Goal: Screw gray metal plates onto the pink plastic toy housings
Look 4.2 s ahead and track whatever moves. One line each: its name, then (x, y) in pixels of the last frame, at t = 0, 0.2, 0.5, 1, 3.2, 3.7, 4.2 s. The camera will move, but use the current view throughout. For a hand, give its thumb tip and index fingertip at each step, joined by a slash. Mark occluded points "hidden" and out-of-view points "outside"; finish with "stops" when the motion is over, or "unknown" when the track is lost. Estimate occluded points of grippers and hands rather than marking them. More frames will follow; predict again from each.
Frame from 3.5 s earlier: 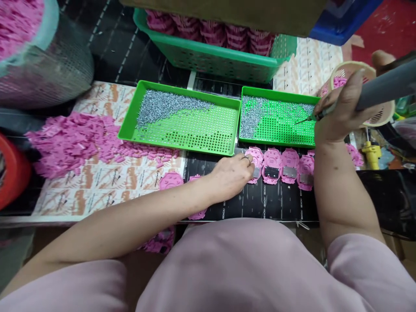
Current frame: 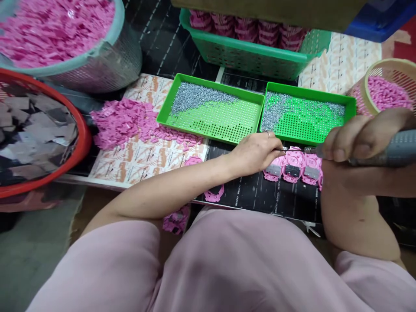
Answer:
gray electric screwdriver: hidden (375, 169) (373, 195) (360, 201) hidden hidden (346, 209)
left hand: (282, 153)/(279, 151) (277, 161)/(273, 160) (276, 169)/(271, 167) (270, 172)/(267, 171) (272, 188)/(270, 186) (274, 190)/(272, 185) (268, 184)/(262, 178)

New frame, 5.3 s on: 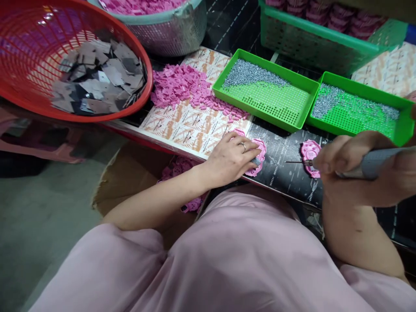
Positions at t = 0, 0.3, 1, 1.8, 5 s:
gray electric screwdriver: (367, 164) (392, 169) (403, 170) (378, 155) hidden
pink toy housing with dark plate: (256, 157) (269, 155) (284, 157) (284, 157) (293, 156)
left hand: (258, 163)/(261, 152) (274, 168)/(274, 160) (286, 159)/(283, 160) (286, 168)/(283, 160) (330, 110)/(324, 110)
right hand: (399, 161)/(379, 161) outside/(386, 183) outside/(409, 173) (393, 144)/(365, 169) unknown

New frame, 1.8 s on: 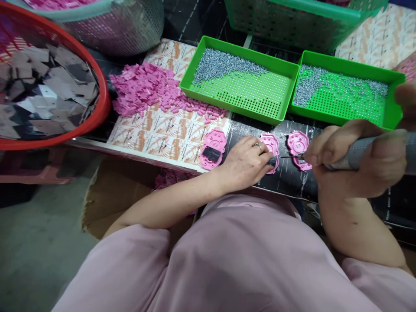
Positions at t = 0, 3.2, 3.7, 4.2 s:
gray electric screwdriver: (361, 154) hidden hidden (384, 153)
pink toy housing with dark plate: (270, 153) (280, 151) stops
left hand: (273, 165)/(270, 156) (314, 95)/(307, 96) (260, 147)/(257, 148) (269, 158)/(262, 157)

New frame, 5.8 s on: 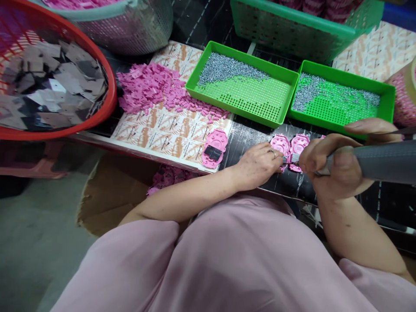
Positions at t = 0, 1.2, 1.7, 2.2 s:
gray electric screwdriver: (367, 162) (360, 174) (344, 165) (328, 155)
left hand: (284, 167)/(278, 164) (281, 174)/(284, 153) (282, 171)/(284, 155) (245, 141)/(246, 141)
right hand: (331, 154)/(319, 169) (340, 160)/(349, 159) unknown

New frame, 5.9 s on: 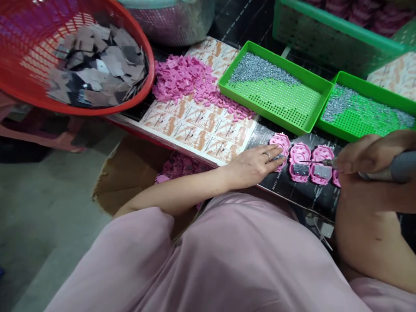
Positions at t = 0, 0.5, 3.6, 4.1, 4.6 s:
gray electric screwdriver: hidden hidden (396, 121) (394, 137) (385, 151)
left hand: (273, 166)/(282, 160) (278, 164)/(279, 154) (275, 148)/(276, 149) (282, 157)/(275, 156) (283, 161)/(277, 161)

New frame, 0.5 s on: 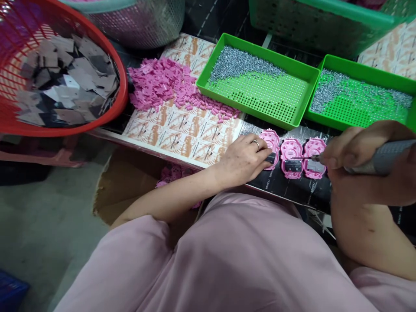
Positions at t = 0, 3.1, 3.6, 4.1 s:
gray electric screwdriver: hidden (374, 119) (368, 142) (362, 156)
left hand: (269, 162)/(270, 152) (263, 147)/(265, 147) (271, 156)/(265, 155) (272, 160)/(267, 160)

